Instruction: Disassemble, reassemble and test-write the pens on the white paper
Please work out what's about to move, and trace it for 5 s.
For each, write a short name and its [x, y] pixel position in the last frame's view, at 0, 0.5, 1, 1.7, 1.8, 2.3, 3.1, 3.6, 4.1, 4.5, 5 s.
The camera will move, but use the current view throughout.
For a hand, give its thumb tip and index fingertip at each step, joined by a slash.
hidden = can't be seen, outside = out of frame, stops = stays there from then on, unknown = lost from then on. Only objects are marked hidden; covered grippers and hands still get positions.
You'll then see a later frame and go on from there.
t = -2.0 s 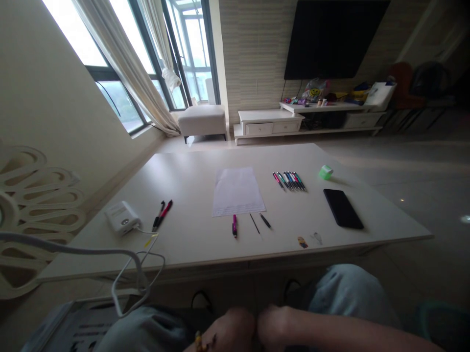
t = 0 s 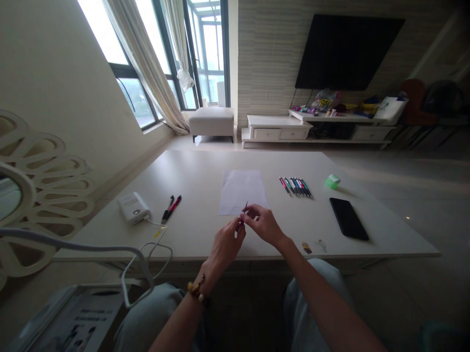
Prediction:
thin pen refill: [245, 208] [239, 219] [237, 218] [223, 202] [223, 203] [246, 212] [244, 212] [248, 213] [247, 218] hidden hidden
black pen grip with silver tip: [271, 224] [271, 224] [271, 224] [271, 224] [271, 224] [271, 224] [271, 226] [260, 203] [252, 208] [245, 219] [245, 221]
left hand: [243, 228]/[246, 225] [235, 222]/[240, 224] [236, 223]/[240, 221] [223, 213]/[228, 213] [224, 213]/[229, 215] [243, 220]/[246, 226] [241, 220]/[244, 226] [244, 223]/[246, 229] [244, 223]/[247, 227] [243, 225]/[243, 222] [242, 226]/[243, 224]
right hand: [244, 215]/[243, 216] [238, 214]/[243, 221] [237, 214]/[243, 220] [242, 223]/[241, 223] [242, 220]/[241, 220] [252, 202]/[253, 200] [259, 216]/[264, 215] [267, 196]/[265, 197] [257, 201]/[257, 202] [251, 213]/[253, 219] [250, 214]/[254, 226]

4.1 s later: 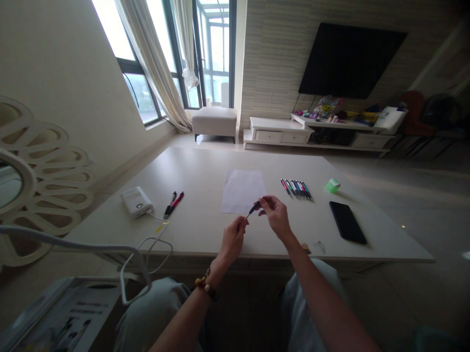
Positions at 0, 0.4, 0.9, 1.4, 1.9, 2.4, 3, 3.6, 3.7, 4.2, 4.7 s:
purple pen barrel: hidden [237, 223] hidden hidden hidden [239, 224] [242, 220] [281, 188] [291, 185] [288, 186] [287, 189]
black pen grip with silver tip: [256, 206] [248, 216] [248, 219] [250, 219] [249, 219] [246, 223] [248, 220] [268, 193] [284, 197] [279, 197] [273, 194]
left hand: [247, 220]/[249, 225] [245, 222]/[245, 220] [244, 224]/[245, 222] [245, 224]/[247, 221] [245, 224]/[247, 221] [242, 228]/[243, 224] [245, 225]/[247, 222] [264, 208]/[269, 209] [269, 218]/[272, 211] [272, 223]/[271, 213] [271, 222]/[272, 212]
right hand: [261, 200]/[260, 201] [254, 211]/[256, 217] [253, 212]/[256, 224] [255, 210]/[261, 227] [255, 211]/[260, 228] [250, 216]/[258, 233] [255, 214]/[262, 227] [276, 195]/[273, 195] [290, 180]/[286, 184] [287, 176]/[279, 181] [272, 190]/[270, 195]

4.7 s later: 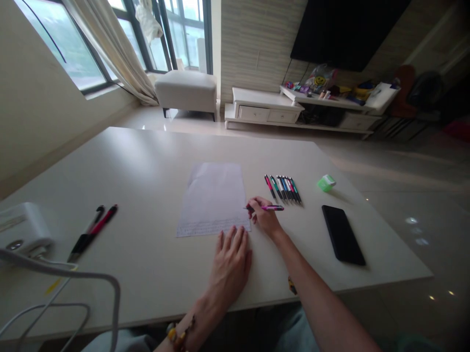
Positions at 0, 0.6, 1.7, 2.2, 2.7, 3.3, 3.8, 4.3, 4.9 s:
purple pen barrel: [272, 207] [267, 208] [252, 213] [233, 200] [267, 189] [262, 194] stops
black pen grip with silver tip: [251, 207] [249, 214] [254, 244] [234, 218] hidden hidden hidden hidden hidden
red pen barrel: [104, 220] [104, 220] [104, 220] [104, 220] [104, 220] [102, 223] [164, 204] [201, 233] [211, 235]
black pen grip with silver tip: [84, 245] [84, 245] [84, 245] [84, 245] [84, 245] [127, 242] [172, 238] [211, 238] [219, 234]
left hand: [248, 251]/[250, 233] [249, 251]/[252, 233] [251, 246]/[252, 238] [239, 232]/[241, 239] [212, 237]/[217, 237] [92, 241]/[88, 242] [161, 235]/[172, 234] [198, 238]/[205, 231] [210, 245]/[212, 244]
right hand: [250, 202]/[248, 207] [250, 209]/[247, 216] [244, 215]/[248, 196] [231, 225]/[234, 223] [270, 198]/[272, 199] [260, 199]/[260, 203] [203, 241]/[197, 251] [214, 243]/[223, 249] [222, 227]/[229, 244]

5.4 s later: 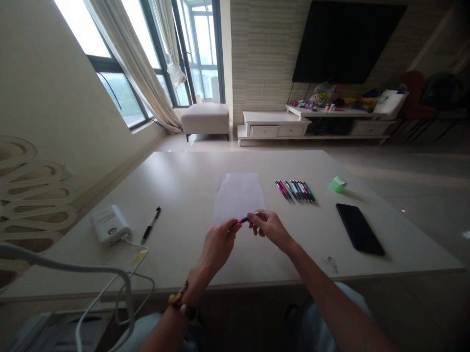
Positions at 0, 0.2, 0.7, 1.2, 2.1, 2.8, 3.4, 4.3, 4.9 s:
red pen barrel: [238, 223] [237, 224] [238, 227] [238, 228] [243, 227] [246, 226] stops
black pen grip with silver tip: [245, 220] [244, 222] [245, 225] [245, 225] [249, 216] [251, 215] [253, 213] stops
left hand: [239, 224]/[241, 232] [238, 226]/[240, 231] [240, 228]/[241, 231] [241, 229]/[242, 235] [247, 225]/[250, 235] [250, 222]/[252, 231] stops
right hand: [248, 216]/[250, 225] [247, 222]/[247, 225] [246, 225]/[246, 224] [246, 224]/[248, 225] [250, 216]/[251, 208] [250, 212]/[251, 206] [252, 213]/[252, 203] [250, 216]/[249, 207] [248, 217]/[249, 211]

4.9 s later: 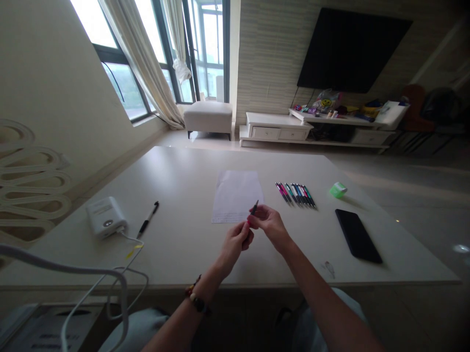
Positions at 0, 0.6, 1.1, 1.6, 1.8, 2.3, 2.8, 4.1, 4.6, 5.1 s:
red pen barrel: [248, 225] [248, 227] [250, 227] [252, 229] [251, 234] [250, 236] [241, 237] [234, 238] [238, 241] [242, 244]
black pen grip with silver tip: [253, 210] [254, 212] [255, 212] [257, 209] [260, 206] [281, 193] [258, 235] stops
thin pen refill: hidden hidden hidden [254, 219] [255, 218] [256, 218] [244, 214] [237, 217] [254, 212] [248, 236]
left hand: [251, 222]/[255, 231] [252, 222]/[255, 234] [253, 223]/[258, 232] [255, 225]/[261, 233] [255, 226]/[261, 227] [257, 226]/[258, 234] [248, 222]/[249, 229] [240, 225]/[241, 232] [245, 227]/[248, 231] [235, 224]/[238, 219]
right hand: [249, 217]/[250, 210] [252, 217]/[248, 208] [253, 217]/[250, 207] [254, 215]/[251, 206] [258, 212]/[255, 203] [272, 201]/[272, 196] [256, 234]/[260, 224] [252, 225]/[252, 229] [255, 209]/[253, 217] [246, 228]/[248, 232]

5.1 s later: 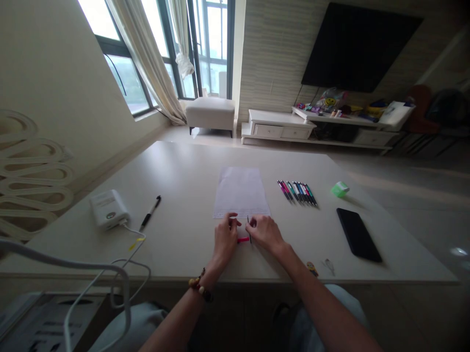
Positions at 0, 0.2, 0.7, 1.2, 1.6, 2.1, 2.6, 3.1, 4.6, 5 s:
red pen barrel: [243, 240] [246, 242] [239, 227] [238, 230] [240, 227] [238, 226] [244, 224] [244, 225] [227, 224] [230, 225]
thin pen refill: [250, 232] [251, 234] [251, 231] [251, 231] [250, 228] [249, 225] [266, 197] [253, 213] [230, 209] [233, 210]
left hand: [237, 220]/[239, 215] [243, 228]/[242, 223] [240, 229]/[237, 223] [228, 229]/[228, 231] [240, 229]/[234, 228] [236, 230]/[234, 231] [244, 231]/[244, 228] [244, 231]/[244, 228] [232, 219]/[236, 224] [233, 221]/[237, 226]
right hand: [247, 224]/[249, 227] [249, 219]/[252, 223] [269, 217]/[270, 221] [282, 239]/[281, 240] [253, 237]/[256, 236] [245, 234]/[249, 233] [259, 204]/[258, 208] [251, 207]/[249, 211] [252, 229]/[249, 220] [250, 228]/[249, 223]

